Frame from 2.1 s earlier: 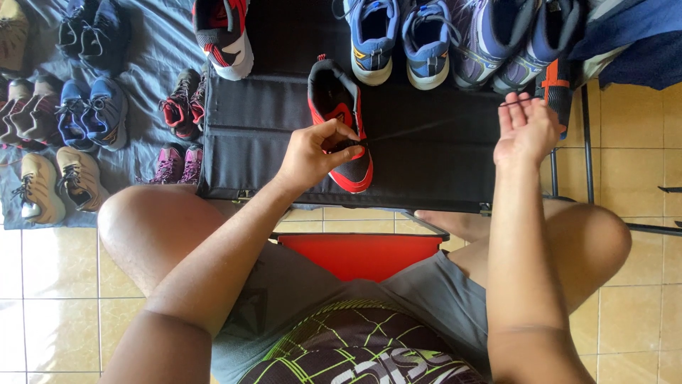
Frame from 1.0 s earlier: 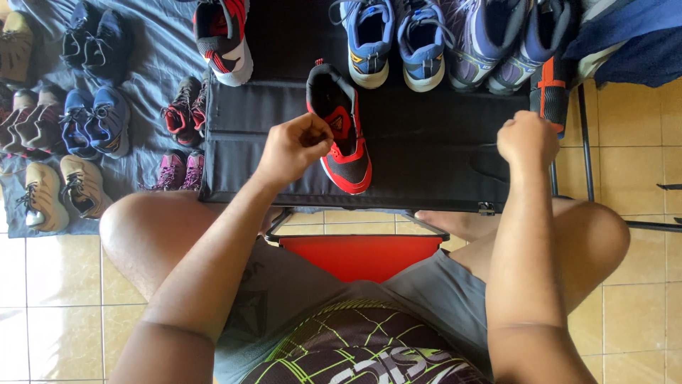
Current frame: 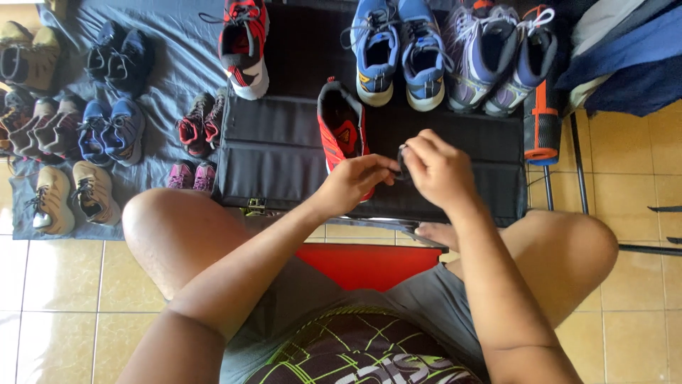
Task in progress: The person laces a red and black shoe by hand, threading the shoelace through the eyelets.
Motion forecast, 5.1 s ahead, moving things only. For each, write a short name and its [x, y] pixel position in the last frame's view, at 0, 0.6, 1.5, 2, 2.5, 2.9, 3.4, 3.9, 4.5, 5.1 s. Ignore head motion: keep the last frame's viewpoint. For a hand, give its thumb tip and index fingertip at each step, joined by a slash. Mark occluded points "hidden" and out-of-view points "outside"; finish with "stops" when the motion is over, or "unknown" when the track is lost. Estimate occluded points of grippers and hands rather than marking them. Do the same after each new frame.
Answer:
black shoelace: [402, 165] [405, 150] [354, 159] [366, 138] [362, 153] [368, 156] [367, 159] [349, 162] [350, 163] [348, 154]
left hand: [386, 173]/[397, 167] [326, 127]/[333, 128] [232, 102]/[229, 100] [322, 136]/[317, 133] [347, 157]/[342, 154] [360, 175]/[354, 171] [199, 84]/[196, 67] [335, 158]/[332, 149] [326, 156]/[327, 145] [338, 162]/[333, 159]
right hand: [406, 150]/[405, 150] [507, 126]/[496, 128] [485, 119]/[475, 121] [444, 144]/[431, 145] [384, 153]/[370, 180] [428, 125]/[415, 135] [561, 98]/[544, 98] [361, 169]/[377, 161] [397, 139]/[395, 145] [350, 157]/[343, 155]

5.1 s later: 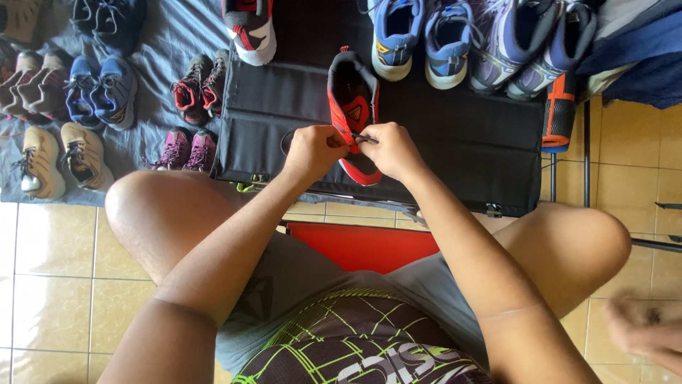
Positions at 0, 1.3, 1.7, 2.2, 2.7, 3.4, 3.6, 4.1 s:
red and black shoe: [355, 115] [360, 132] [365, 131] [365, 130] [366, 131] [366, 132] [365, 131] [362, 136]
black shoelace: [359, 142] [350, 153] [370, 135] [371, 138] [376, 162] [375, 157] [374, 156] [355, 143]
left hand: [347, 150]/[342, 146] [345, 165]/[340, 139] [347, 175]/[342, 137] [361, 158]/[357, 148] [368, 154]/[368, 151] [371, 159]/[371, 156] [371, 152]/[371, 149] [318, 102]/[328, 113]
right hand: [362, 145]/[353, 143] [351, 155]/[346, 152] [408, 95]/[400, 96] [390, 147]/[386, 149] [384, 165]/[383, 165] [382, 166]/[381, 169] [384, 168]/[386, 158] [376, 164]/[383, 158]

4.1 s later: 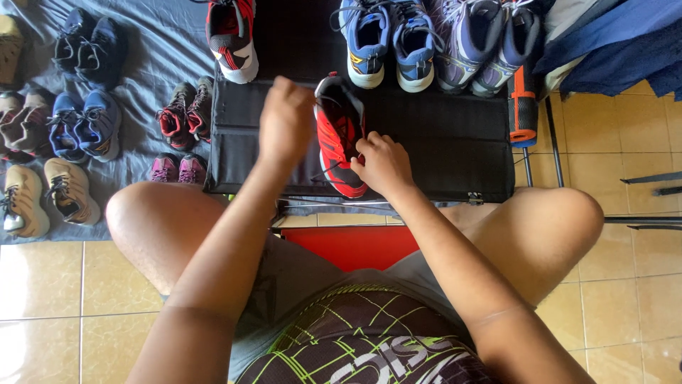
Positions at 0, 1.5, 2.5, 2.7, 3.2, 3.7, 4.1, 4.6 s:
black shoelace: [334, 143] [334, 137] [344, 142] [345, 143] [344, 144] [352, 131] [376, 103] [363, 140]
left hand: [296, 108]/[306, 117] [331, 87]/[329, 79] [351, 116]/[336, 92] [356, 119]/[342, 93] [353, 127]/[343, 98] [357, 171]/[358, 142] [350, 174]/[358, 142] [361, 152]/[356, 145]
right hand: [356, 162]/[362, 155] [333, 101]/[329, 107] [346, 106]/[347, 102] [347, 100]/[348, 97] [345, 111]/[346, 111] [342, 93]/[337, 102] [450, 5]/[472, 23] [398, 111]/[403, 95]

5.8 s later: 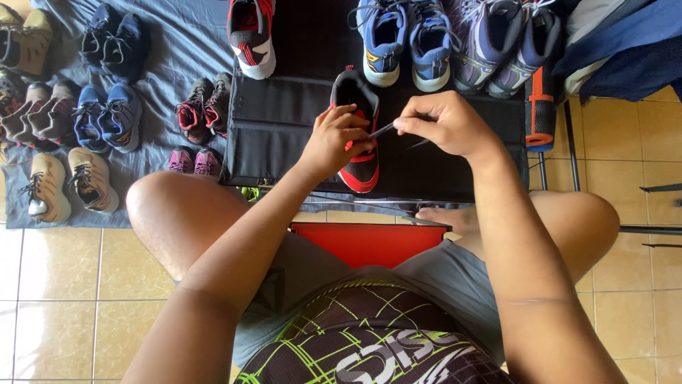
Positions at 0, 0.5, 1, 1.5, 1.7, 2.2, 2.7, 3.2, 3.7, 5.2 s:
black shoelace: [382, 131] [395, 141] [395, 141] [358, 144] [356, 150] [362, 153] [365, 150] [360, 158] [358, 154] [395, 129]
left hand: [374, 152]/[367, 140] [381, 148]/[381, 138] [392, 141]/[394, 134] [235, 94]/[245, 102] [242, 127]/[207, 106] [354, 137]/[354, 131] [354, 156]/[354, 148] [351, 157]/[348, 149] [351, 151]/[349, 143] [354, 153]/[359, 141]
right hand: [397, 121]/[397, 132] [416, 137]/[415, 153] [404, 133]/[399, 151] [436, 122]/[436, 131] [429, 122]/[429, 132] [430, 129]/[427, 131] [415, 126]/[414, 119] [365, 157]/[365, 152] [363, 155]/[365, 150] [533, 100]/[548, 76]

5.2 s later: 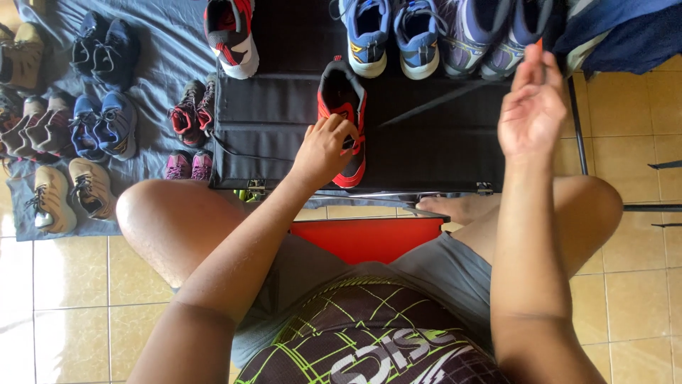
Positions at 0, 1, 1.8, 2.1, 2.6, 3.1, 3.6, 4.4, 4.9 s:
red and black shoe: [342, 123] [343, 121] [343, 126] [342, 128] [343, 129] [347, 126] [346, 126] [354, 129] [356, 129]
black shoelace: [389, 122] [371, 146] [359, 151] [356, 153] [350, 151] [332, 132] [321, 139] [346, 148] [334, 150]
left hand: [348, 149]/[353, 137] [361, 141]/[362, 131] [349, 138]/[347, 136] [349, 147]/[349, 142] [349, 146]/[347, 143] [275, 86]/[277, 85] [215, 86]/[225, 87] [348, 133]/[341, 133] [313, 126]/[320, 123]
right hand: [532, 82]/[547, 55] [387, 141]/[381, 150] [369, 143]/[366, 148] [366, 149]/[366, 153] [360, 149]/[359, 130] [356, 150]/[367, 136] [364, 157]/[366, 137] [373, 154]/[374, 138] [353, 156]/[353, 147]

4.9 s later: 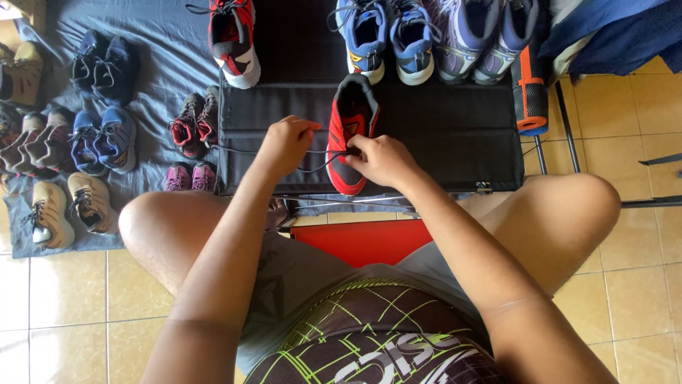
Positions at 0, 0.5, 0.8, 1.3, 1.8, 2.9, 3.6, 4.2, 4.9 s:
black shoelace: [330, 155] [335, 158] [336, 158] [347, 158] [341, 153] [340, 152] [369, 142] [349, 152] [358, 147]
left hand: [309, 133]/[317, 130] [326, 151]/[330, 146] [331, 148]/[331, 144] [334, 147]/[333, 140] [333, 142]/[329, 135] [337, 146]/[333, 134] [326, 138]/[332, 136] [331, 139]/[336, 142] [339, 140]/[339, 138]
right hand: [349, 160]/[349, 151] [349, 149]/[347, 144] [354, 147]/[346, 145] [372, 135]/[365, 130] [349, 143]/[341, 139] [346, 144]/[340, 144] [501, 95]/[498, 98] [364, 143]/[363, 142] [405, 142]/[407, 143]

